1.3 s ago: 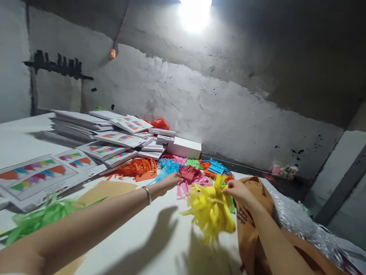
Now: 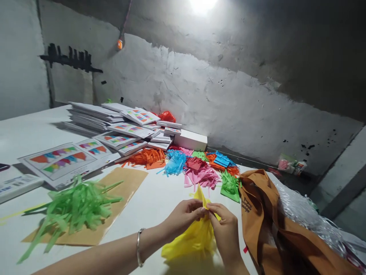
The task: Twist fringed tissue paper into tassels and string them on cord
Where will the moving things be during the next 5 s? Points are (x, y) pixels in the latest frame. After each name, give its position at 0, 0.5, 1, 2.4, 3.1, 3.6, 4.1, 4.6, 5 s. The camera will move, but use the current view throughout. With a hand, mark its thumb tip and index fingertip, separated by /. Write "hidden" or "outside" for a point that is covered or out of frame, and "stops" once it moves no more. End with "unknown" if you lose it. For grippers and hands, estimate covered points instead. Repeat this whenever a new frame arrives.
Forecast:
stack of folded yellow fringed tissue: (193, 229) (187, 238) (187, 239) (188, 241) (187, 243) (194, 226) (203, 150) (217, 172) (217, 172)
yellow fringed tissue sheet: hidden hidden hidden hidden hidden hidden (225, 237) (219, 246) (213, 256)
left hand: (209, 209)/(209, 213) (203, 209)/(194, 222) (202, 211)/(199, 221) (196, 216)/(196, 220) (192, 216)/(202, 217) (192, 199)/(191, 205) (211, 134)/(208, 134) (232, 219)/(234, 205) (206, 230)/(206, 232)
right hand: (208, 209)/(204, 209) (205, 216)/(204, 214) (201, 222)/(198, 216) (199, 220)/(201, 229) (205, 219)/(199, 222) (225, 209)/(220, 212) (240, 244)/(238, 246) unknown

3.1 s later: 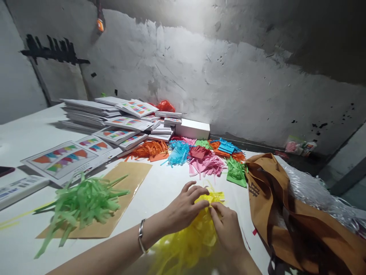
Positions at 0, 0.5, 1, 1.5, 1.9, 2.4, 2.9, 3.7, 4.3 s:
stack of folded yellow fringed tissue: (196, 228) (201, 212) (205, 137) (221, 159) stops
yellow fringed tissue sheet: hidden hidden (234, 221) (229, 232) (223, 245) (183, 274) (179, 247) (222, 220) (241, 207)
left hand: (198, 205)/(208, 206) (197, 189)/(195, 195) (212, 120)/(210, 120) (239, 206)/(240, 191) (212, 219)/(213, 221) (187, 235)/(199, 203) (180, 226)/(197, 187) (212, 219)/(217, 201) (201, 194)/(212, 183)
right hand: (211, 206)/(206, 209) (232, 196)/(227, 199) (249, 228)/(246, 229) unknown

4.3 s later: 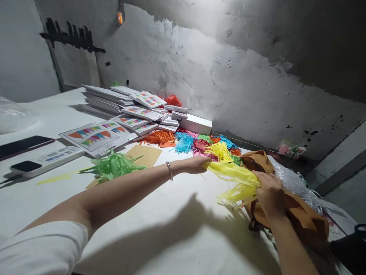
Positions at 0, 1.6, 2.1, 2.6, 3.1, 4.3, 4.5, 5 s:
yellow fringed tissue sheet: (233, 180) (188, 213) (184, 219) stops
left hand: (204, 171)/(212, 165) (175, 235)/(182, 237) (175, 209)/(177, 215) (175, 209)/(176, 211) (179, 218)/(175, 219) (181, 207)/(178, 214) (179, 209)/(175, 215) (181, 210)/(180, 212)
right hand: (264, 184)/(252, 173) (197, 239)/(190, 232) (201, 215)/(203, 227) (196, 208)/(193, 211) (193, 216)/(189, 223) (193, 211)/(189, 220) (198, 216)/(194, 224) (200, 213)/(194, 216)

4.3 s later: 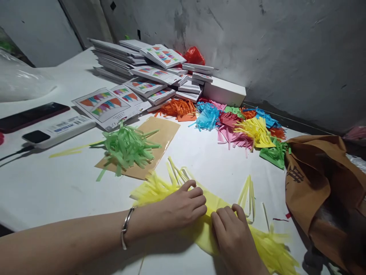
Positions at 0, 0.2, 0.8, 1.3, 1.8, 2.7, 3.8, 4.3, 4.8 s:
yellow fringed tissue sheet: (210, 209) (210, 218) (212, 217) (209, 216) (213, 217) (239, 181) (299, 267) (305, 267) (311, 260)
yellow fringed tissue sheet: (205, 238) (205, 238) (205, 238) (205, 238) (205, 238) (225, 230) (212, 204) stops
brown fabric bag: (327, 197) (327, 197) (327, 197) (327, 197) (327, 197) (327, 197) (327, 197) (327, 197) (338, 203)
left hand: (202, 207)/(197, 215) (200, 209)/(194, 216) (202, 208)/(201, 211) (206, 215)/(203, 218) (202, 205)/(200, 209) (211, 218)/(215, 224) unknown
right hand: (219, 219)/(212, 227) (226, 226)/(219, 234) (228, 221)/(219, 222) (217, 219)/(211, 227) (227, 219)/(223, 226) (289, 209)/(280, 208) unknown

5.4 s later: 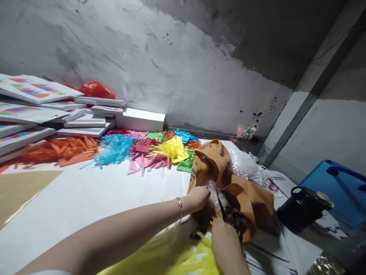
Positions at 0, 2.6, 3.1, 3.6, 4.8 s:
yellow fringed tissue sheet: (203, 248) outside stops
yellow fringed tissue sheet: (163, 256) outside outside outside outside
brown fabric bag: (230, 188) (210, 192) stops
left hand: (213, 200)/(211, 196) outside outside outside outside
right hand: (223, 227)/(213, 224) outside outside outside outside

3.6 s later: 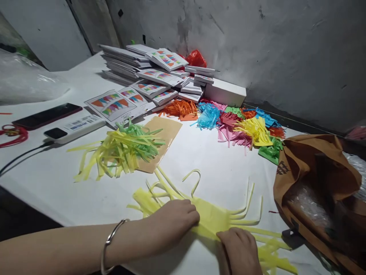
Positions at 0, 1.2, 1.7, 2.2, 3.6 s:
left hand: (190, 222)/(193, 230) (198, 222)/(195, 226) (198, 201)/(189, 208) (200, 210)/(196, 214) (198, 206)/(195, 211)
right hand: (226, 236)/(218, 232) (216, 232)/(209, 230) (226, 217)/(222, 226) (211, 221)/(208, 227) (219, 223)/(213, 229)

